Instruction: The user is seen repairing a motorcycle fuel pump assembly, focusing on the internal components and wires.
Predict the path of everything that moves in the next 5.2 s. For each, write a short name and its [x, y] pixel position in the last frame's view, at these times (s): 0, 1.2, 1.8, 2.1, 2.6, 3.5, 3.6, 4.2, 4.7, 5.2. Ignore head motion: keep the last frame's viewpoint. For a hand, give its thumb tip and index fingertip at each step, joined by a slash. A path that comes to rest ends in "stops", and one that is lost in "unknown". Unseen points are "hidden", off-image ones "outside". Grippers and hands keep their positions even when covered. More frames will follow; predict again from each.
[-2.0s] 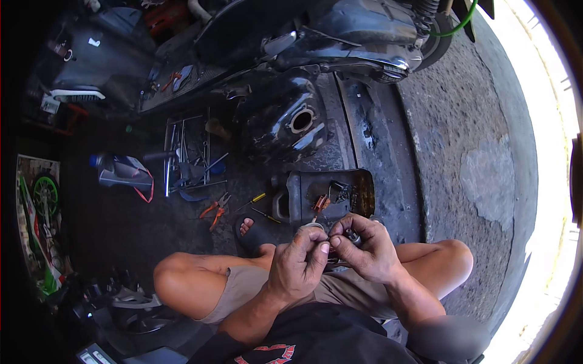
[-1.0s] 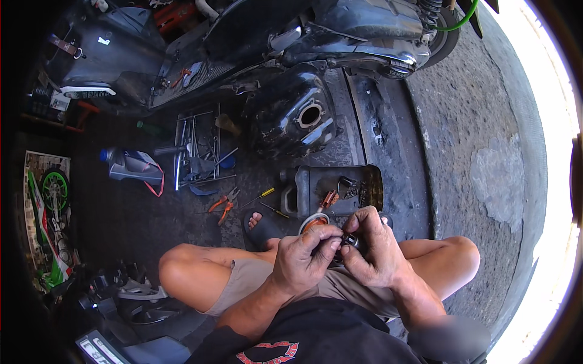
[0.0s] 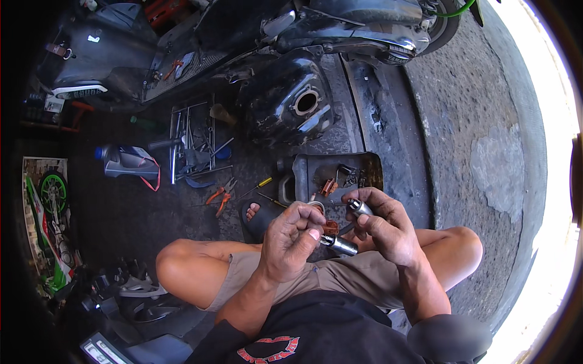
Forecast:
silver cylindrical fuel pump motor: [361, 208] [358, 242] [358, 252] [365, 245] [354, 243] [351, 246] [350, 247] [349, 244] [347, 240] [344, 231]
silver pump motor with black end: [341, 245] [335, 239] [334, 249] [339, 243] [338, 261] [334, 259] [336, 261] [334, 255] [334, 254] hidden
orange fuel pump housing with white rim: [321, 218] [309, 213] [319, 217] [321, 228] [319, 229] [305, 222] [307, 222] [317, 225] [314, 227] [310, 219]
left hand: [316, 228]/[319, 216] [315, 242]/[315, 237] [316, 248]/[314, 244] [315, 243]/[313, 241] [321, 245]/[317, 239] [325, 252]/[322, 245] [326, 253]/[323, 246] [325, 246]/[323, 228] [313, 257]/[317, 243] [317, 249]/[318, 239]
right hand: [358, 216]/[346, 198] [348, 250]/[350, 232] [360, 258]/[355, 240] [354, 255]/[357, 235] [352, 255]/[350, 238] [351, 255]/[345, 237] [349, 257]/[345, 238] [340, 262]/[339, 236] [339, 260]/[335, 234] [340, 239]/[340, 224]

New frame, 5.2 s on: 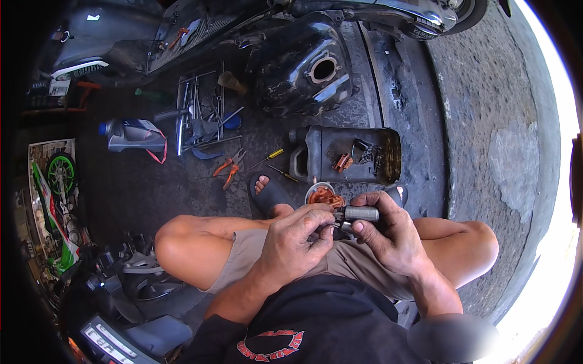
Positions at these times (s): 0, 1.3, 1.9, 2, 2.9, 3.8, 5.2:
silver cylindrical fuel pump motor: [360, 214] [353, 212] [362, 208] [362, 208] [361, 210] [368, 200] [372, 199]
left hand: [329, 231]/[330, 220] [330, 230]/[327, 223] [321, 216]/[321, 208] [321, 217]/[321, 209] unknown
right hand: [355, 222]/[356, 205] [343, 222]/[352, 199] [355, 215]/[357, 200] [355, 215]/[357, 201] [354, 216]/[356, 203] [362, 202]/[358, 195] [364, 200]/[362, 195]

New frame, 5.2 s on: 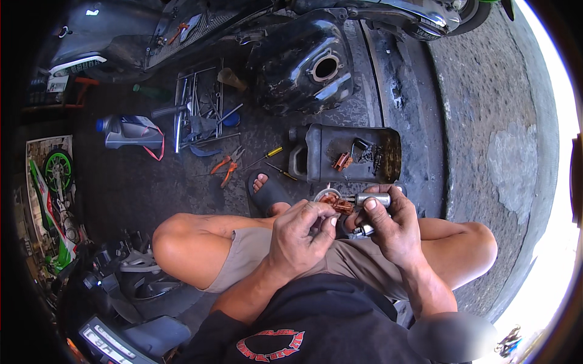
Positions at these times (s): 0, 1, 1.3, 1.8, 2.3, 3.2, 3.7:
silver cylindrical fuel pump motor: [373, 199] [366, 205] [367, 205] [367, 206] [367, 209] [378, 207] [393, 197]
silver pump motor with black end: [363, 231] [361, 240] [363, 240] [362, 240] [363, 244] [381, 241] [398, 232]
orange fuel pump housing with white rim: [333, 202] [322, 197] [330, 199] [330, 203] [326, 201] [342, 194] [352, 193]
left hand: [328, 222]/[328, 214] [332, 215]/[327, 209] [331, 216]/[326, 209] [329, 216]/[324, 210] [335, 218]/[330, 212] [339, 217]/[349, 191] [320, 171]/[350, 172]
right hand: [365, 200]/[363, 195] [361, 204]/[357, 201] [362, 203]/[357, 203] [362, 204]/[357, 204] [362, 207]/[357, 208] [375, 209]/[369, 200] [397, 193]/[383, 188]

